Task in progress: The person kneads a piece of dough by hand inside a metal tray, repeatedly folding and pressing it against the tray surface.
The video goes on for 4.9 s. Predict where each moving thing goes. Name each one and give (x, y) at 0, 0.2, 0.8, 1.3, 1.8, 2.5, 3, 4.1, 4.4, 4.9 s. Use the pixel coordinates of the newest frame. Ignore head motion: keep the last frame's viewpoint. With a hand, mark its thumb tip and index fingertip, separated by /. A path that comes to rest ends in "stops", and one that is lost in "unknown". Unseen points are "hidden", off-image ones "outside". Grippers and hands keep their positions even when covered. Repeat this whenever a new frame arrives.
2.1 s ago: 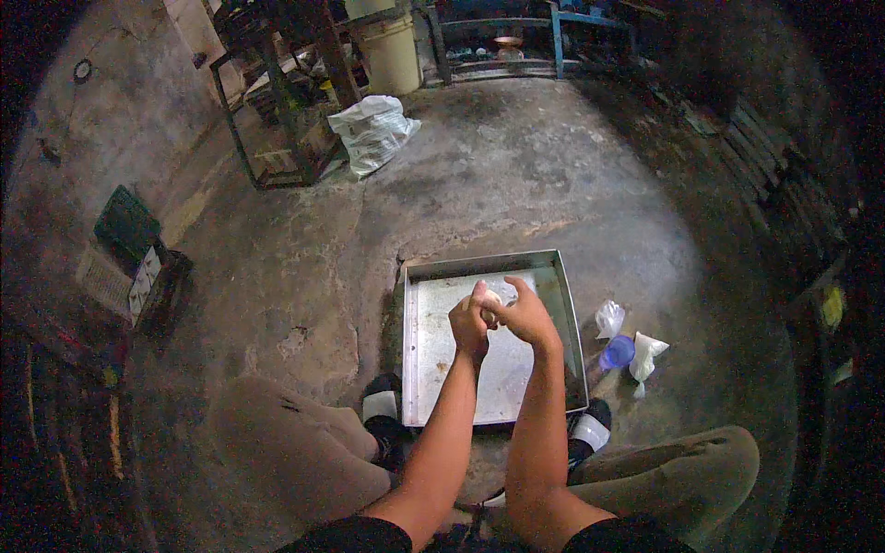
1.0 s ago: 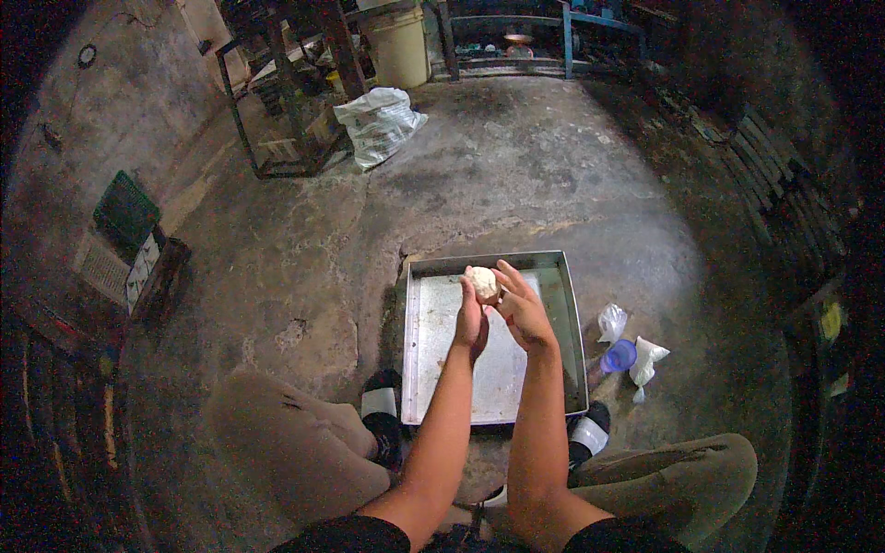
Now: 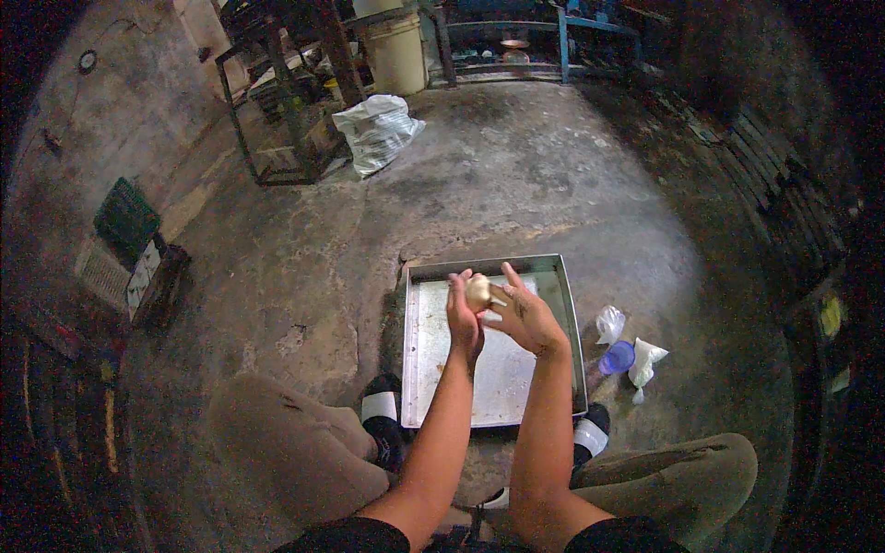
pale dough ball: (477, 292) (462, 299) (498, 278) (533, 307) (479, 298) (540, 306) (484, 304) (535, 312) (519, 312) (487, 301)
left hand: (452, 277)/(475, 273) (436, 275)/(460, 285) (453, 268)/(492, 256) (482, 272)/(512, 274) (452, 273)/(472, 284) (518, 288)/(523, 297) (464, 288)/(485, 305) (531, 293)/(540, 282) (515, 290)/(525, 286) (469, 277)/(488, 291)
right hand: (509, 285)/(499, 265) (498, 285)/(498, 265) (497, 283)/(494, 264) (560, 268)/(536, 290) (487, 276)/(486, 279) (588, 289)/(560, 285) (495, 276)/(499, 293) (564, 281)/(541, 299) (548, 269)/(527, 270) (493, 268)/(483, 271)

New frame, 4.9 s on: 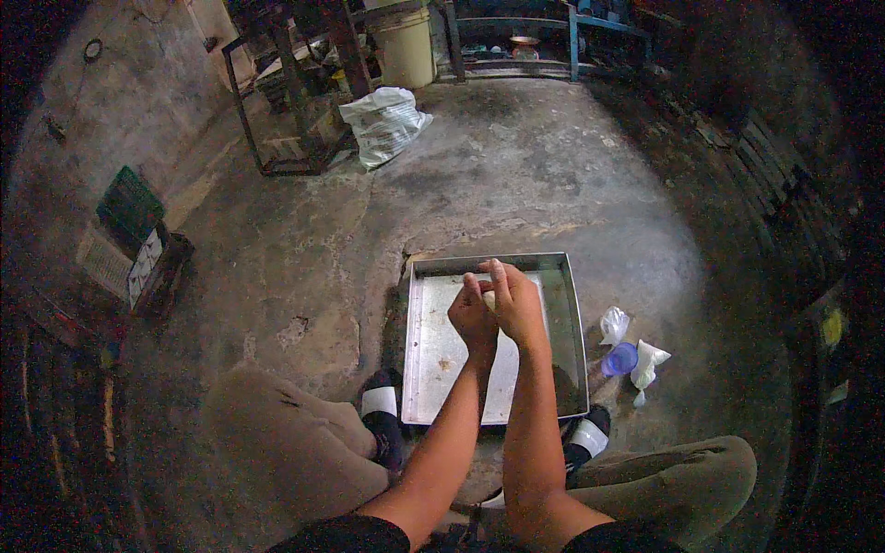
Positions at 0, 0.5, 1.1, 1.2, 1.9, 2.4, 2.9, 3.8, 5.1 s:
pale dough ball: (488, 299) (496, 296) (542, 305) (551, 299) (548, 292) (487, 297) (484, 290) (520, 302) (525, 304)
left hand: (471, 274)/(489, 288) (445, 268)/(468, 251) (517, 278)/(537, 260) (552, 302)/(550, 278) (534, 305)/(529, 280) (466, 261)/(482, 287) (461, 257)/(487, 292) (497, 275)/(517, 298) (490, 276)/(500, 257)
right hand: (495, 265)/(485, 268) (535, 259)/(484, 260) (590, 278)/(563, 288) (590, 285)/(563, 292) (583, 276)/(555, 268) (500, 262)/(475, 268) (498, 265)/(477, 263) (544, 265)/(522, 294) (566, 259)/(536, 288)

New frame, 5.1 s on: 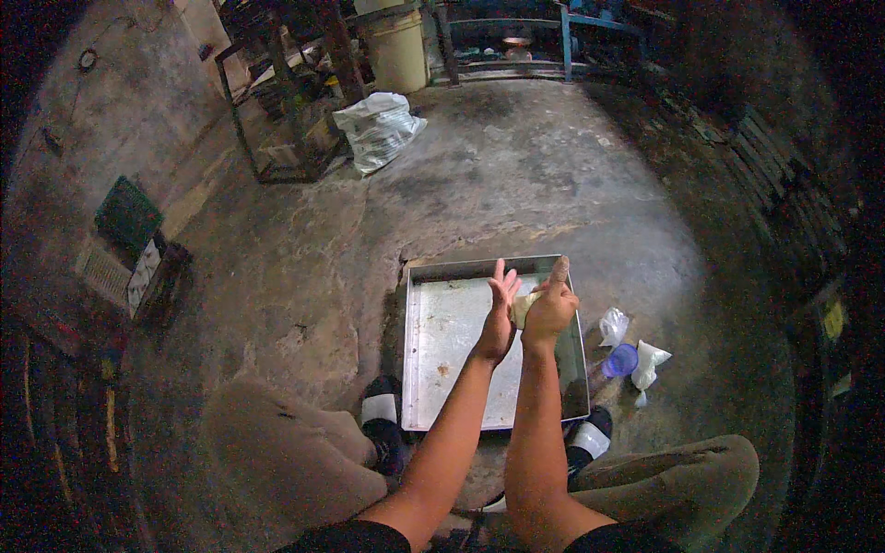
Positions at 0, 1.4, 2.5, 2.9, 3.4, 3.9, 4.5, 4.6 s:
pale dough ball: (524, 308) (521, 308) (513, 294) (518, 294) (509, 308) (463, 296) (548, 294) (541, 294)
left hand: (488, 282)/(498, 261) (495, 273)/(526, 254) (478, 268)/(499, 266) (497, 272)/(503, 252) (493, 282)/(522, 289) (426, 273)/(465, 269) (528, 277)/(550, 262) (543, 292)/(552, 275)
right hand: (565, 263)/(535, 293) (567, 261)/(529, 282) (544, 263)/(513, 267) (539, 261)/(514, 294) (548, 263)/(524, 264) (473, 291)/(459, 266) (584, 272)/(544, 288) (573, 267)/(535, 285)

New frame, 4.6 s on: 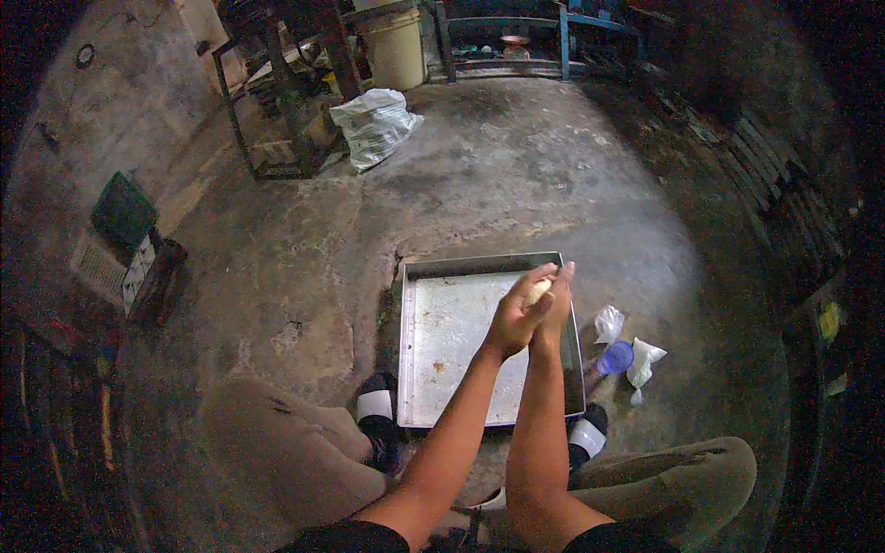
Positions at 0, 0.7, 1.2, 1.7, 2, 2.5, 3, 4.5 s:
pale dough ball: (538, 292) (467, 302) (506, 296) (483, 302) (470, 305) (505, 304) (541, 310) (531, 341)
left hand: (541, 289)/(549, 272) (424, 270)/(453, 286) (482, 263)/(516, 264) (474, 281)/(488, 285) (455, 279)/(469, 287) (484, 275)/(512, 291) (521, 296)/(517, 284) (534, 354)/(536, 326)
right hand: (570, 265)/(532, 282) (483, 274)/(477, 280) (534, 259)/(506, 284) (518, 271)/(494, 280) (522, 274)/(515, 284) (521, 272)/(492, 283) (569, 280)/(546, 295) (530, 358)/(534, 354)

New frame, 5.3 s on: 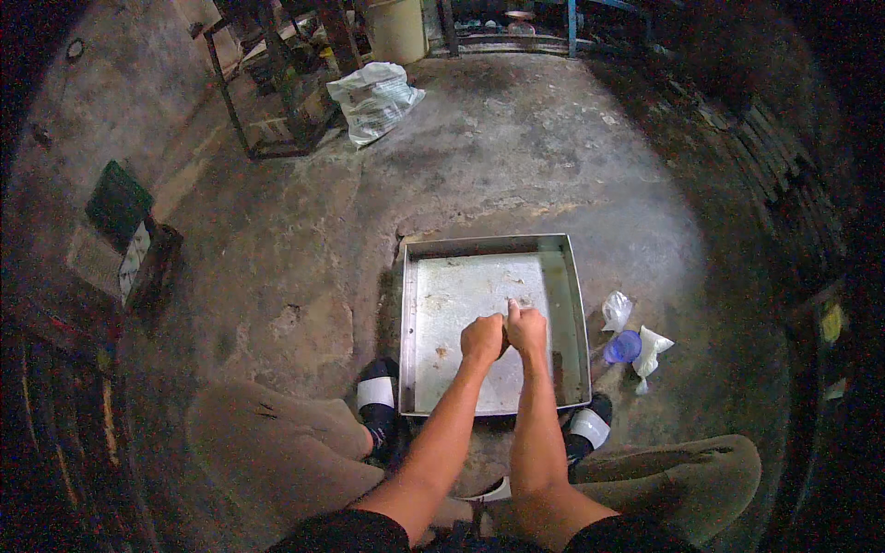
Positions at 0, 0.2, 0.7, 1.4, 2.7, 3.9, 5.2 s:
pale dough ball: (505, 329) (502, 324) (475, 307) (499, 311) hidden (472, 319) (473, 319)
left hand: (506, 331)/(498, 329) (499, 331)/(495, 327) (479, 300)/(472, 286) (495, 298)/(502, 298) (514, 294)/(537, 310) (447, 285)/(470, 303) (451, 292)/(465, 315)
right hand: (510, 302)/(514, 321) (513, 295)/(510, 315) (507, 293)/(484, 295) (519, 294)/(495, 308) (527, 289)/(517, 304) (493, 289)/(463, 294) (483, 291)/(489, 295)

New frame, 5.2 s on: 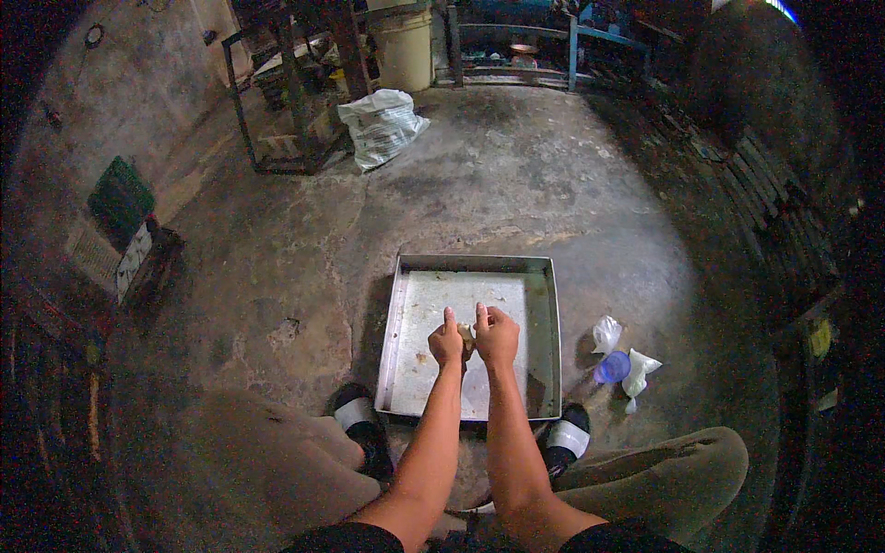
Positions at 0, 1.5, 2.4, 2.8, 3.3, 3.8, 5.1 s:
pale dough ball: (467, 335) (453, 331) (501, 342) (460, 332) (510, 335) (443, 314) (472, 355)
left hand: (448, 308)/(460, 331) (437, 298)/(451, 320) (485, 304)/(510, 324) (433, 314)/(462, 323) (518, 327)/(503, 315) (464, 326)/(457, 327) (459, 329)/(454, 327)
right hand: (478, 307)/(484, 313) (478, 311)/(472, 319) (544, 305)/(518, 316) (458, 309)/(462, 312) (533, 295)/(514, 321) (455, 315)/(450, 289) (483, 352)/(485, 336)

